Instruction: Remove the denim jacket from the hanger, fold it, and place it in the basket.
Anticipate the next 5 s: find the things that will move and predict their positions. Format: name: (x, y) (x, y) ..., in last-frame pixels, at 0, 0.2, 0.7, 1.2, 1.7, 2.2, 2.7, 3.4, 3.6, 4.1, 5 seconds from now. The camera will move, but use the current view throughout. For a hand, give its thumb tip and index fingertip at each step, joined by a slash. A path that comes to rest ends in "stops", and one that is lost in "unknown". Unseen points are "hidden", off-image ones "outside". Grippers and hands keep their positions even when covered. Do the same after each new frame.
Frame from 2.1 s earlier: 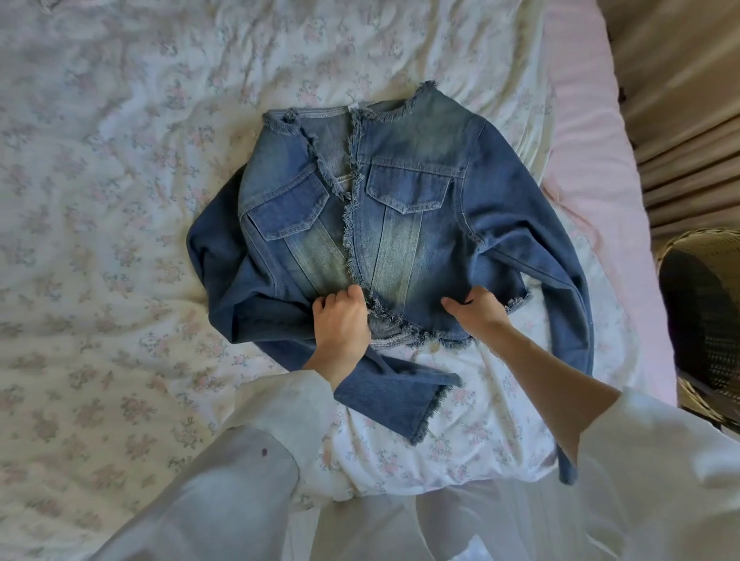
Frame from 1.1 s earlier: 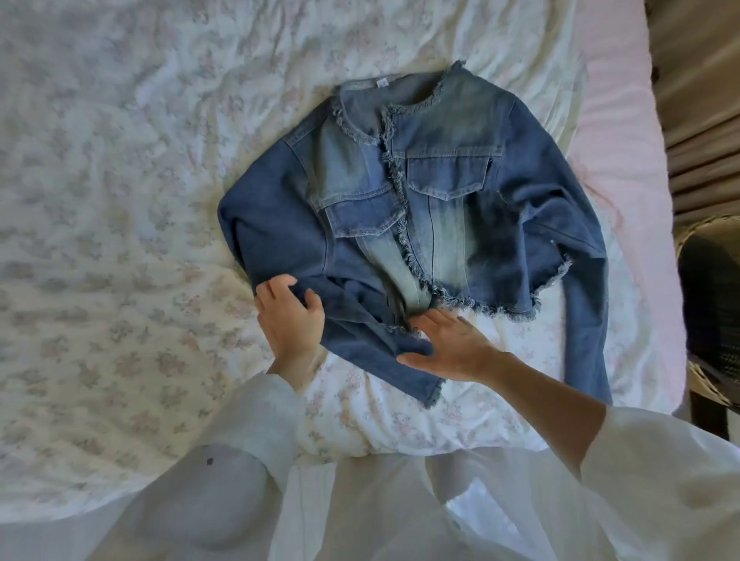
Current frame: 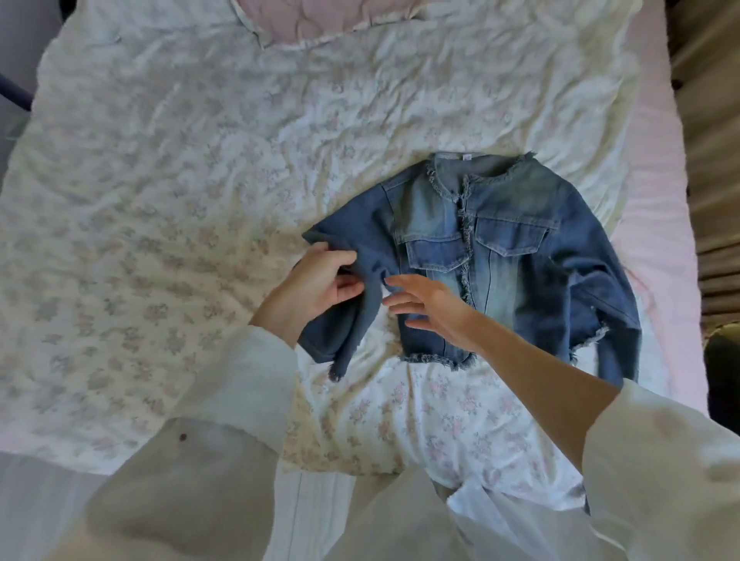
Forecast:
blue denim jacket: (472, 260) (473, 256) (474, 255) (479, 255) (491, 254) (487, 263) (492, 259) (490, 265) (506, 262) (540, 258) (580, 254)
left hand: (356, 254)/(357, 249) (396, 227)/(406, 229) (386, 234)/(388, 236) (446, 208)/(425, 223) (470, 184)/(458, 170) (428, 317)/(394, 312) (387, 341)/(390, 349) (551, 308)/(543, 287) (628, 315)/(624, 290) (618, 342)/(614, 340) (673, 258)/(654, 267)
right hand: (395, 279)/(383, 287) (447, 263)/(416, 276) (463, 288)/(456, 288) (573, 255)/(572, 268) (628, 214)/(646, 210) (531, 331)/(551, 328) (575, 341)/(568, 342) (621, 381)/(613, 387) (640, 397)/(627, 395) outside outside

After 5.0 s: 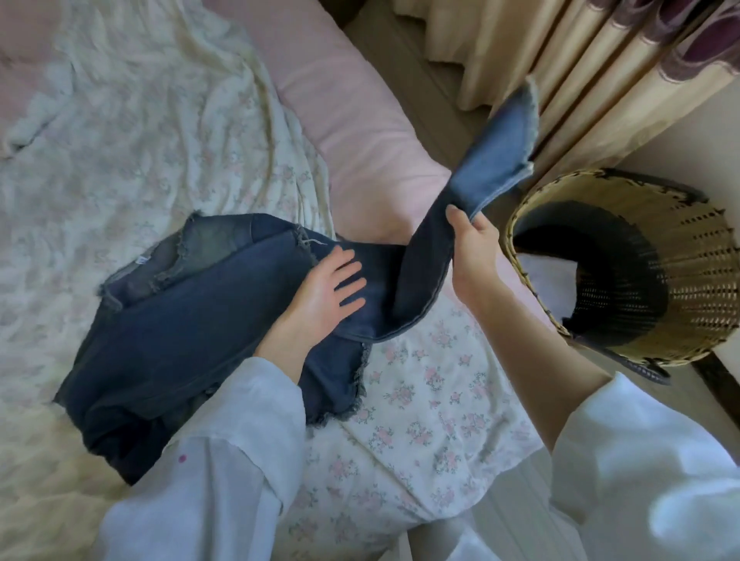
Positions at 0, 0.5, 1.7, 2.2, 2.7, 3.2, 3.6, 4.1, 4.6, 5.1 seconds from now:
blue denim jacket: (237, 324) (191, 370) (209, 359) (128, 406) (125, 409) (134, 393) (128, 405) (141, 407) (144, 402) (72, 392)
left hand: (344, 247)/(357, 252) (40, 334)/(91, 325) (170, 445)/(155, 457) (85, 447)/(101, 440) (52, 433)/(56, 447) (76, 446)/(80, 450) (40, 485)/(38, 476) (69, 443)/(76, 459) (48, 431)/(96, 412) outside/(23, 411)
right hand: (443, 213)/(436, 207) (162, 369)/(111, 365) (294, 340)/(314, 318) (139, 402)/(116, 380) (151, 486)/(146, 446) (214, 465)/(201, 439) (254, 464)/(245, 448) (255, 428)/(263, 414) (154, 359)/(196, 337) (100, 346)/(103, 339)

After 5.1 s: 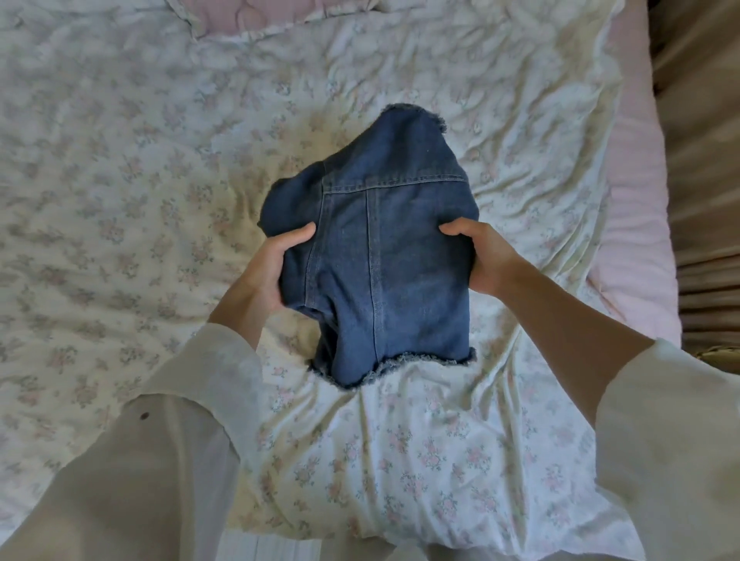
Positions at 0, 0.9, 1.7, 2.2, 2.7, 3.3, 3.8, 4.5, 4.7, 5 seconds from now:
blue denim jacket: (379, 249) (380, 310) (371, 296) (468, 336) outside outside (635, 424) (611, 417) (612, 417) (667, 450)
left hand: (322, 228)/(334, 235) (337, 331)/(329, 323) (336, 270)/(330, 278) (425, 312)/(415, 316) outside outside (629, 400)/(626, 373) (588, 426)/(621, 399) (589, 424)/(621, 398) (645, 437)/(661, 414)
right hand: (434, 232)/(422, 225) (431, 319)/(441, 306) (408, 280)/(412, 292) (524, 333)/(513, 334) outside outside (661, 439)/(668, 439) (604, 448)/(631, 416) (603, 447)/(632, 417) (671, 468)/(674, 451)

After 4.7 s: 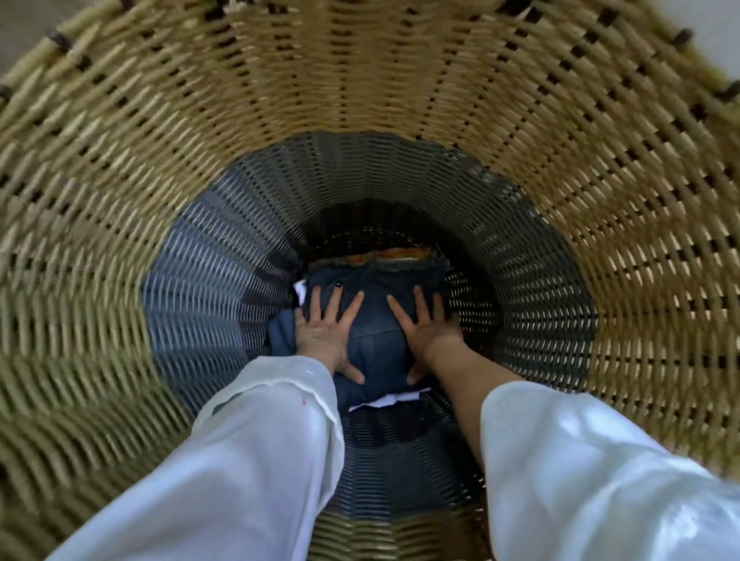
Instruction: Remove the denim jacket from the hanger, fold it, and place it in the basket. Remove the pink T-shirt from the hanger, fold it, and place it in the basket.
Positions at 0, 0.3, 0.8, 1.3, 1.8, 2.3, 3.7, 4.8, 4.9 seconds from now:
blue denim jacket: (370, 332) (417, 330) (417, 330) hidden hidden hidden hidden hidden hidden
left hand: (360, 381)/(357, 291) (365, 358)/(359, 280) unknown
right hand: (411, 381)/(395, 295) (451, 352)/(438, 304) unknown

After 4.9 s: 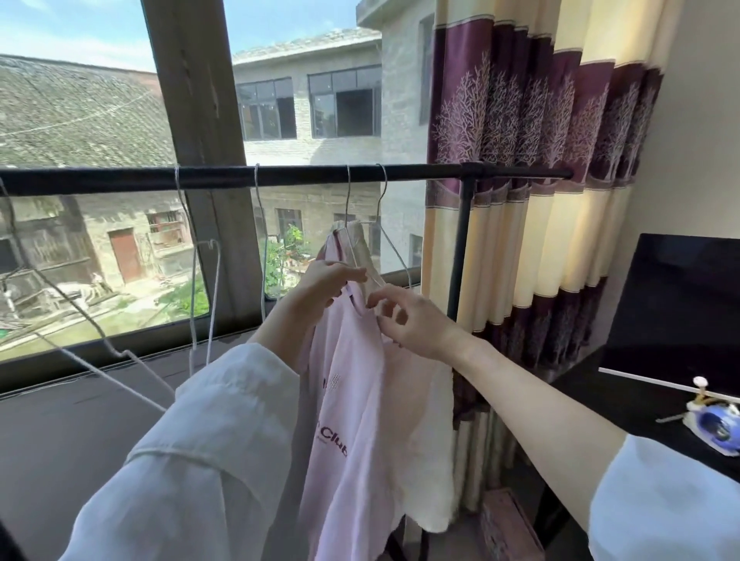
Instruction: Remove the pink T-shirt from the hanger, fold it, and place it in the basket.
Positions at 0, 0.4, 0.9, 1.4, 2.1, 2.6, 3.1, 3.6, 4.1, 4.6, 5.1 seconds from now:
pink printed T-shirt: (345, 416) (350, 414) (376, 416) (366, 409) (388, 428) (406, 453) (387, 480) outside hidden hidden hidden
white wire hanger: (350, 243) (349, 244) (359, 247) (360, 252) (381, 258) (442, 224) (424, 238) (424, 238) hidden hidden hidden
left hand: (368, 272)/(366, 277) (366, 270)/(365, 273) (372, 268)/(374, 274) (362, 274)/(369, 281) (321, 270)/(327, 279) (372, 297)/(368, 292) (325, 348)/(339, 357) outside unknown
right hand: (374, 314)/(366, 308) (383, 300)/(385, 304) (396, 308)/(394, 312) (364, 352)/(391, 358) (394, 336)/(384, 341) (425, 336)/(447, 351) (419, 377)/(435, 389) (347, 501)/(344, 507) unknown

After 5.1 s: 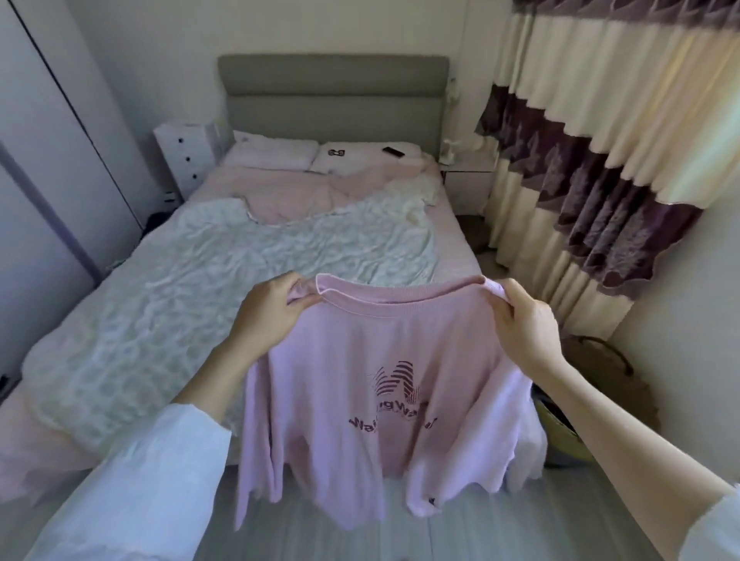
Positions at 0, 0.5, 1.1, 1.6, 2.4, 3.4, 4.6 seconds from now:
pink printed T-shirt: (391, 399) (372, 258) (364, 293) (372, 287) (390, 276) (375, 310) (364, 299)
left hand: (318, 294)/(293, 300) (310, 177)/(303, 193) (325, 239)/(314, 232) (365, 285)/(362, 280) (410, 285)/(406, 274) (322, 311)/(303, 300) (260, 295)/(264, 297)
right hand: (492, 289)/(505, 311) (430, 176)/(432, 182) (400, 237)/(402, 227) (422, 293)/(420, 295) (471, 272)/(484, 268) (367, 299)/(361, 294) (338, 308)/(335, 308)

